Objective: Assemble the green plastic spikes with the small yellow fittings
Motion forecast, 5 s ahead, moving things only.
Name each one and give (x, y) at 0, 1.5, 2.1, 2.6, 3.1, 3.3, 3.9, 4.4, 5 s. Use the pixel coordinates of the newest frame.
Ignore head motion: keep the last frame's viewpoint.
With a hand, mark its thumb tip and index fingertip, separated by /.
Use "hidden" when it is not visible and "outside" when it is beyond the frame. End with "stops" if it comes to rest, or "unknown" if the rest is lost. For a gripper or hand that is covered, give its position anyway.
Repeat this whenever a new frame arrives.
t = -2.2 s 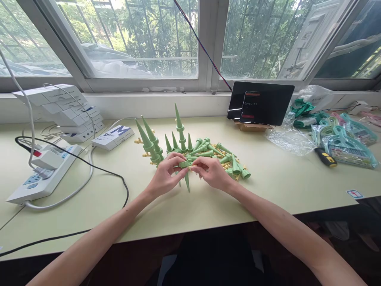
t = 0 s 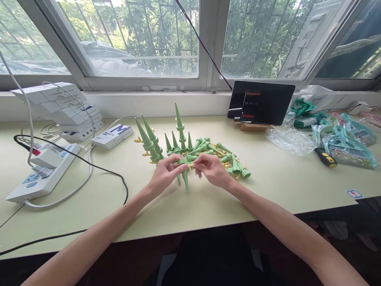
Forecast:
left hand: (188, 165)/(186, 162) (187, 164)/(187, 166) (188, 165)/(184, 162) (192, 172)/(187, 167) (190, 173)/(187, 165) (190, 173)/(187, 165) (192, 173)/(189, 165) (191, 168)/(186, 165) (191, 171)/(187, 166)
right hand: (193, 164)/(196, 168) (193, 165)/(193, 169) (193, 165)/(191, 163) (191, 168)/(193, 167) (191, 167)/(193, 172) (192, 166)/(194, 174) (191, 164)/(196, 179) (192, 162)/(194, 171) (192, 164)/(197, 176)

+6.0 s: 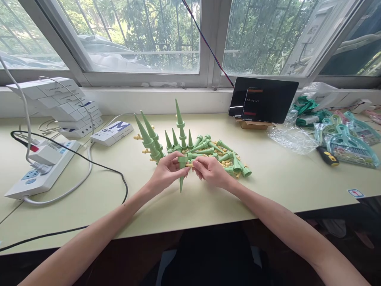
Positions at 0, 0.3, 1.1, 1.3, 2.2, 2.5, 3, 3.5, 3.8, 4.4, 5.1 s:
green plastic spike: (182, 174) (181, 173) (182, 173) (181, 174) (181, 173) (182, 173) (182, 174) (183, 173) (185, 172) (186, 167) (195, 158)
left hand: (191, 169)/(188, 165) (190, 168)/(186, 163) (191, 168)/(188, 164) (191, 169)/(187, 164) (191, 169)/(187, 164) (191, 170)/(188, 163) (191, 171)/(188, 163) (191, 170)/(187, 162) (192, 168)/(189, 164) (182, 155)/(184, 161) (187, 158)/(188, 163)
right hand: (192, 162)/(197, 173) (191, 164)/(193, 166) (191, 163)/(194, 170) (190, 165)/(194, 168) (190, 165)/(194, 169) (191, 165)/(196, 171) (191, 164)/(197, 174) (191, 162)/(197, 173) (193, 159)/(198, 170) (192, 161)/(195, 161) (195, 159)/(195, 157)

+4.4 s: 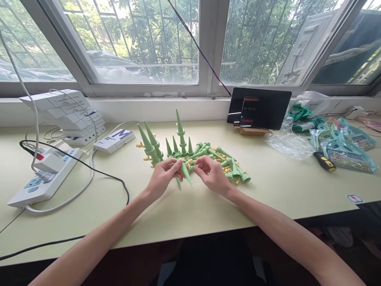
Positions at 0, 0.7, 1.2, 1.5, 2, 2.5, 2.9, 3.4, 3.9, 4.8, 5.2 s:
green plastic spike: (186, 174) (195, 164) (198, 166) (196, 170) (194, 167) (193, 131) (189, 132) (188, 136) stops
small yellow fitting: hidden hidden (202, 171) (199, 160) (194, 144) (190, 129) (186, 129) (186, 134) hidden hidden hidden
left hand: (183, 161)/(185, 168) (188, 165)/(188, 169) (194, 179)/(190, 184) (192, 183)/(191, 188) (192, 186)/(192, 193) (193, 186)/(194, 191) (193, 186)/(194, 190) (194, 186)/(195, 191) (194, 187)/(194, 192) (193, 186)/(192, 191) (195, 188)/(191, 194)
right hand: (193, 168)/(196, 167) (195, 166)/(196, 164) (200, 157)/(202, 163) (196, 165)/(196, 168) (192, 165)/(190, 168) (194, 124)/(195, 126) (190, 122)/(192, 126) (187, 129)/(189, 132) (186, 132)/(189, 135) (189, 138)/(191, 134) (205, 151)/(204, 152)

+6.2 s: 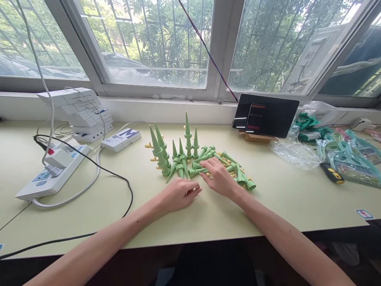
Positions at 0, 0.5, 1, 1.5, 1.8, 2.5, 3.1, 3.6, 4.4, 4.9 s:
green plastic spike: (196, 172) (196, 172) (193, 175) (193, 175) (192, 176) (191, 177) (198, 166) (194, 171) (194, 186) (195, 188)
left hand: (200, 189)/(192, 198) (199, 188)/(193, 197) (199, 188)/(191, 198) (199, 189)/(191, 198) (198, 190)/(190, 198) (198, 190)/(191, 198) (195, 178)/(193, 185) (193, 174)/(193, 165) (195, 175)/(193, 174) (196, 176)/(193, 178)
right hand: (203, 173)/(198, 167) (202, 175)/(195, 174) (201, 176)/(195, 178) (199, 177)/(194, 178) (200, 177)/(192, 176) (200, 178)/(194, 179) (200, 172)/(199, 166) (194, 180)/(193, 167) (210, 165)/(205, 162) (214, 168)/(214, 176)

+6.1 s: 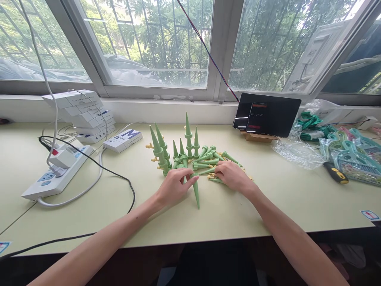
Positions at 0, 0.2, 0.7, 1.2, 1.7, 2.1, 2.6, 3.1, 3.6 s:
green plastic spike: (196, 190) (196, 190) (196, 190) (194, 184) stops
small yellow fitting: hidden hidden (213, 171) (206, 170) (200, 172) (201, 175) stops
left hand: (197, 177)/(192, 181) (197, 177)/(192, 181) (197, 177)/(192, 181) (195, 173)/(192, 174) (195, 171)/(192, 170) (195, 171)/(192, 171) stops
right hand: (218, 172)/(222, 181) (218, 172)/(222, 181) (216, 171)/(219, 178) (208, 170)/(208, 175) (206, 173)/(206, 178) (204, 175)/(205, 180) (202, 175)/(203, 178) (202, 175)/(203, 180) (202, 174)/(206, 182)

